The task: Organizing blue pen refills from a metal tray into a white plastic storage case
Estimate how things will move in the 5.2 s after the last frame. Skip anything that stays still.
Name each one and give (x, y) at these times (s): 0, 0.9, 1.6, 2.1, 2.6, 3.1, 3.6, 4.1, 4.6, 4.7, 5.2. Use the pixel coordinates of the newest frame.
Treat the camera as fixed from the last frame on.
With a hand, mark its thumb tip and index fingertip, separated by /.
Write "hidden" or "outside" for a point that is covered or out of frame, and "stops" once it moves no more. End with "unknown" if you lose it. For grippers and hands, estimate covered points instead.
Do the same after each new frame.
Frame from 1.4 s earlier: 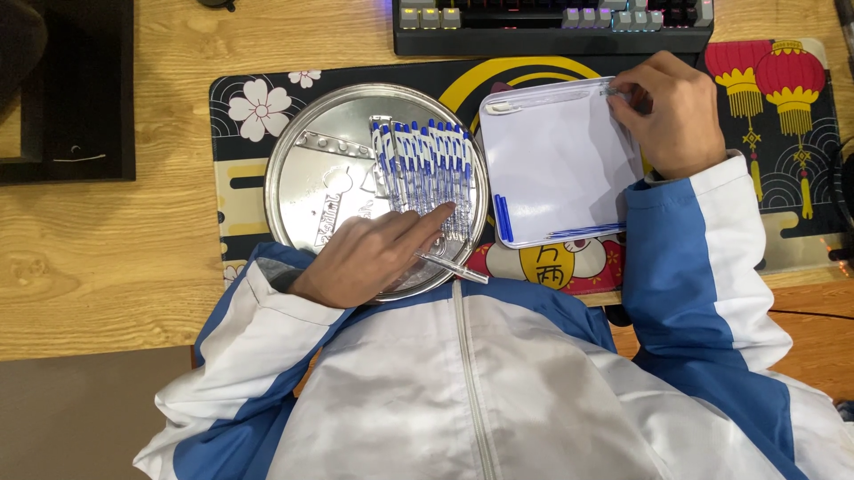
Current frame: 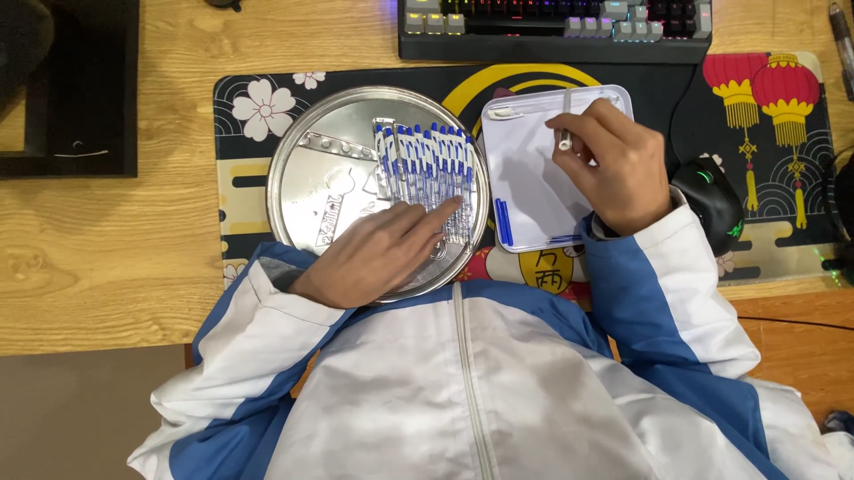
clear pen barrel with white grip: (564, 128) (525, 131) (536, 132) stops
small metal spring: hidden hidden hidden (592, 143) (584, 180) (580, 186) hidden hidden hidden (606, 99) (608, 98)
left hand: (443, 236)/(462, 201) (438, 241)/(460, 211) (430, 247)/(457, 213) (442, 251)/(457, 218) (441, 251)/(455, 218) (437, 249)/(453, 219) (428, 251)/(451, 224) stops
right hand: (561, 130)/(553, 127) (526, 151)/(522, 142) (613, 125)/(617, 106) (592, 163)/(614, 123) (599, 136)/(604, 131) (588, 194)/(585, 184) (613, 116)/(611, 108) (617, 102)/(618, 88) (614, 98)/(624, 89) (612, 100)/(626, 87) (616, 104)/(628, 84)

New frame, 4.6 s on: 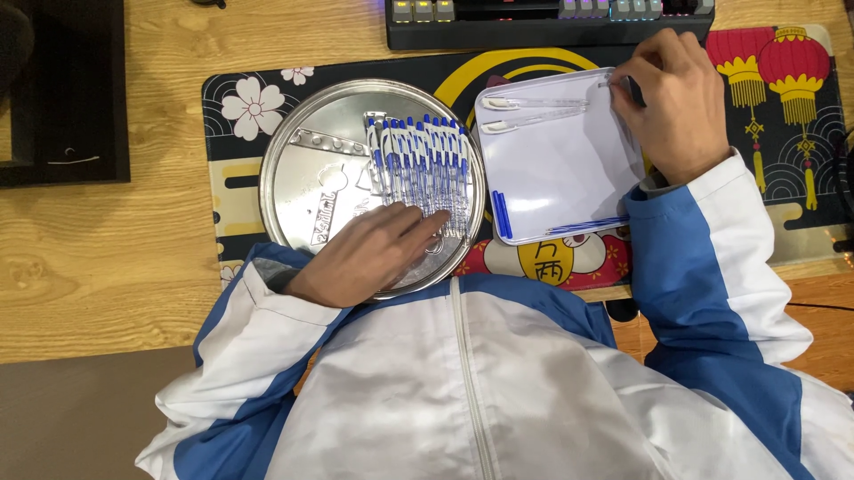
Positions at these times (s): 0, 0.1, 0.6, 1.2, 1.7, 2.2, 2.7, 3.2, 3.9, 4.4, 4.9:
left hand: (423, 245)/(445, 219) (427, 244)/(447, 218) (422, 244)/(444, 218) (424, 244)/(444, 218) (425, 243)/(443, 219) (432, 237)/(443, 217) (398, 198)/(403, 186) (387, 191)/(394, 174) (392, 194)/(396, 175) (384, 191)/(373, 153) (381, 189)/(379, 155)
right hand: (612, 81)/(622, 72) (610, 83)/(624, 70) (614, 88)/(626, 67) (542, 149)/(536, 130) (545, 146)/(535, 128) (544, 141)/(540, 136) (541, 143)/(535, 135) (542, 140)/(536, 136) (534, 147)/(522, 137) stops

